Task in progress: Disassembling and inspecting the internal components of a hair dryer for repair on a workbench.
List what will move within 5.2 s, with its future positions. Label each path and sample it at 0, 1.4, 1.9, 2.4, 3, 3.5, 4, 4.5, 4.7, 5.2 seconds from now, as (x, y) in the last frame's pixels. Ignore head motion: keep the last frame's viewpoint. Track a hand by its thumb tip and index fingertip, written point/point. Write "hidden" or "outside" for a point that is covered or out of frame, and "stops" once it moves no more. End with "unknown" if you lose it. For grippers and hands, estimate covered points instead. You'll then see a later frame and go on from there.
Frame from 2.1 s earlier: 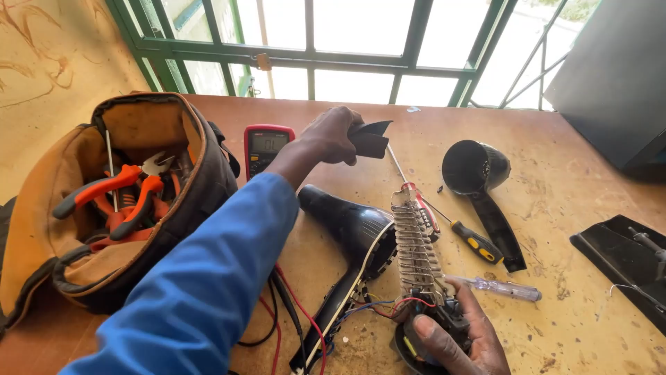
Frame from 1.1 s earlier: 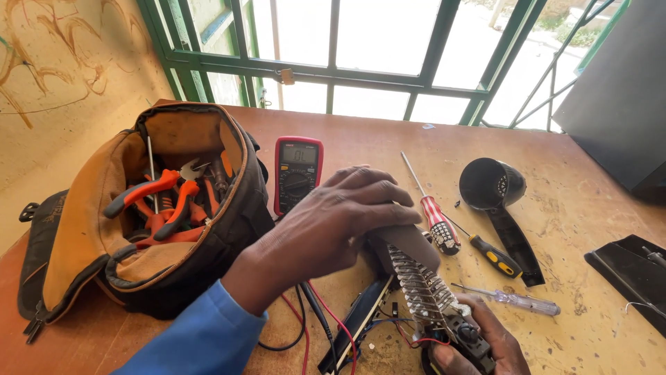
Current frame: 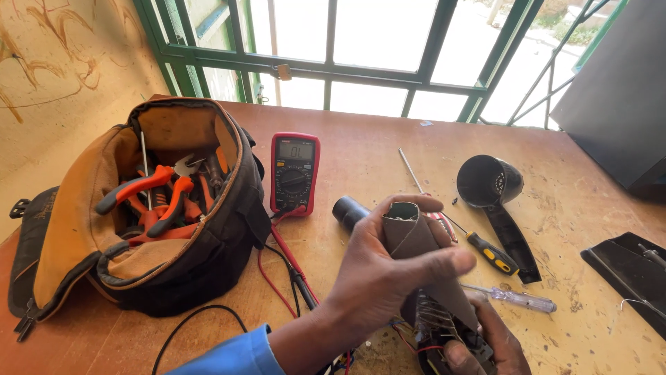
dark insulating sleeve: (425, 255) (430, 261) (435, 264) (453, 279) (464, 259) (439, 272) hidden hidden hidden hidden
heater and fan motor assembly: (442, 328) (453, 334) (460, 335) (468, 331) (473, 323) (461, 325) (459, 315) (451, 319) stops
black hair dryer body: (359, 224) (359, 224) (359, 224) (359, 224) (394, 244) (382, 231) (397, 271) stops
left hand: (467, 260)/(441, 210) (471, 260)/(424, 220) (478, 258)/(451, 252) (464, 232)/(409, 210) (373, 256)/(397, 210) (362, 241)/(386, 192) (374, 272)/(415, 228) (374, 283)/(404, 241) stops
right hand: (452, 339)/(441, 302) (434, 342)/(441, 291) (433, 340)/(449, 294) (454, 333)/(477, 276) (470, 311)/(501, 264) (447, 316)/(464, 264) (451, 302)/(457, 268) (443, 296)/(436, 273) (438, 311)/(441, 279) (435, 309)/(442, 288)

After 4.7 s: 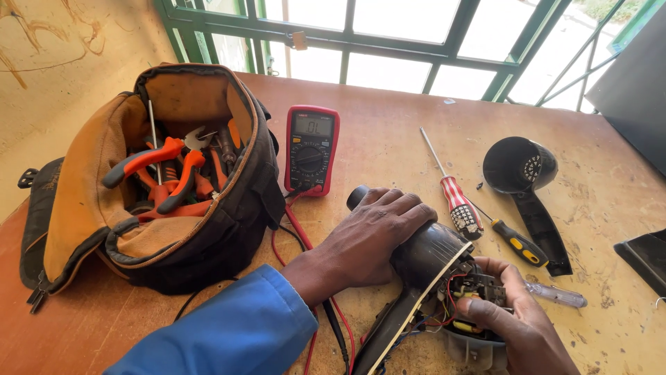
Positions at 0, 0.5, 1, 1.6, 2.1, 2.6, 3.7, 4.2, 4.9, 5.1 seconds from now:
heater and fan motor assembly: (477, 310) (477, 312) (477, 309) (473, 314) (478, 302) (473, 301) (469, 296) (502, 285) (446, 213) (442, 205)
black hair dryer body: (425, 262) (425, 264) (424, 264) (422, 267) (422, 266) (421, 265) (419, 266) (436, 285) (429, 257) (428, 251)
left hand: (398, 268)/(432, 226) (397, 267)/(431, 226) (398, 267)/(432, 226) (396, 269)/(431, 228) (398, 268)/(435, 227) (420, 270)/(444, 226) (439, 275)/(451, 226) (455, 295)/(463, 239) (442, 240)/(439, 209) (467, 251)/(448, 240)
right hand: (464, 301)/(466, 267) (459, 298)/(466, 277) (447, 317)/(506, 279) (439, 332)/(480, 273) (454, 319)/(483, 270) (443, 320)/(480, 269) (432, 308)/(473, 254) (471, 302)/(478, 254) (429, 190)/(430, 194) (432, 185)/(422, 188)

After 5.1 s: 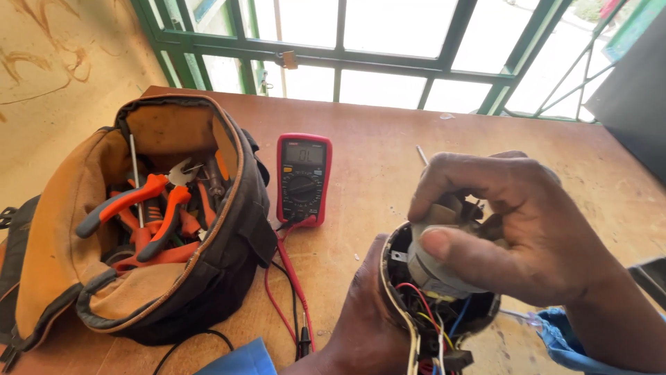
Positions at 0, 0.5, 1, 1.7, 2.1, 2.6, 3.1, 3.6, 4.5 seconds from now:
heater and fan motor assembly: (442, 255) (435, 243) (438, 240) (439, 249) (422, 258) (426, 256) (423, 237) (439, 243) (434, 253)
black hair dryer body: (429, 304) (417, 292) (423, 299) (429, 307) (415, 308) (422, 307) (432, 312) (437, 314) (452, 309)
left hand: (472, 297)/(450, 283) (463, 302)/(360, 211) (475, 318)/(458, 293) (459, 318)/(421, 274) (467, 319)/(365, 196) (448, 330)/(385, 193) (474, 286)/(444, 166) (482, 279)/(465, 210) (466, 294)/(443, 213)
right hand: (430, 236)/(420, 232) (399, 198)/(409, 222) (401, 185)/(409, 215) (415, 187)/(416, 228) (403, 215)/(402, 240) (408, 216)/(413, 242) (421, 211)/(404, 206) (483, 173)/(420, 163) (418, 296)/(431, 306)

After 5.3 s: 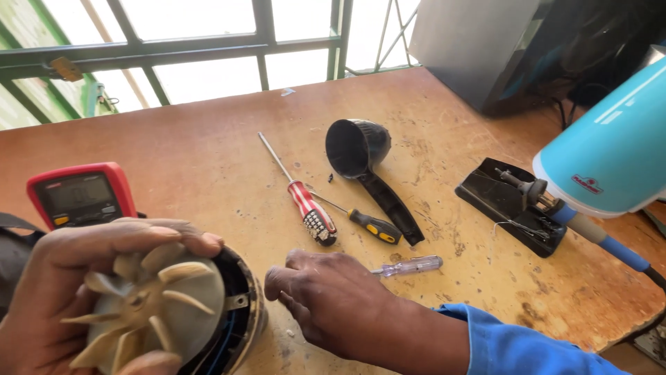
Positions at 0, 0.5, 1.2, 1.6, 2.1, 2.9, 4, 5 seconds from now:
heater and fan motor assembly: (151, 312) (131, 301) outside outside outside outside (69, 323) (70, 286)
black hair dryer body: (224, 323) (217, 320) outside outside (35, 318) (40, 279) outside outside
black hair dryer rear cover: (362, 161) (362, 161) (362, 161) (362, 161) (344, 166) (296, 159) stops
left hand: (174, 360)/(161, 237) (153, 345)/(137, 233) outside outside outside outside (89, 355)/(94, 261) (110, 317)/(90, 232)
right hand: (275, 296)/(272, 299) (275, 292)/(273, 295) (296, 286)/(276, 279) (369, 161)/(364, 160) (363, 199)/(362, 212) (353, 201)/(343, 205) (303, 242)/(299, 225) (245, 239)/(242, 226)

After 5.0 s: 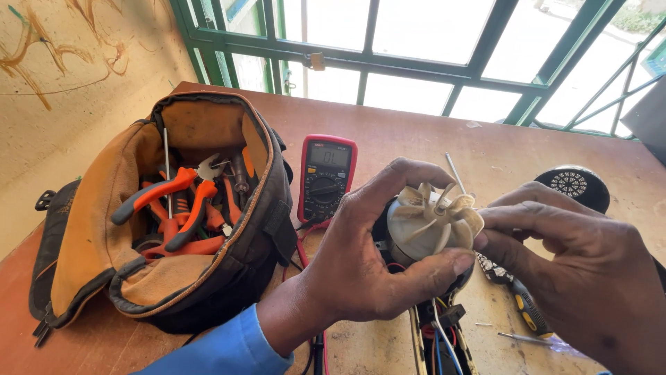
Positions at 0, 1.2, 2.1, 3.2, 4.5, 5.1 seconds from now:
heater and fan motor assembly: (432, 224) (435, 229) (436, 225) (435, 221) (450, 216) (452, 220)
black hair dryer body: (435, 297) (433, 312) (438, 305) (439, 296) (445, 289) (449, 296)
red and white handled screwdriver: (477, 224) (477, 224) (477, 224) (477, 224) outside (658, 76)
left hand: (470, 258)/(452, 193) (473, 265)/(455, 198) (471, 260)/(457, 195) (470, 251)/(454, 185) (476, 250)/(470, 183) (483, 255)/(474, 190)
right hand: (474, 242)/(470, 230) (471, 242)/(486, 260) (469, 237)/(475, 256) (491, 225)/(488, 229) outside outside

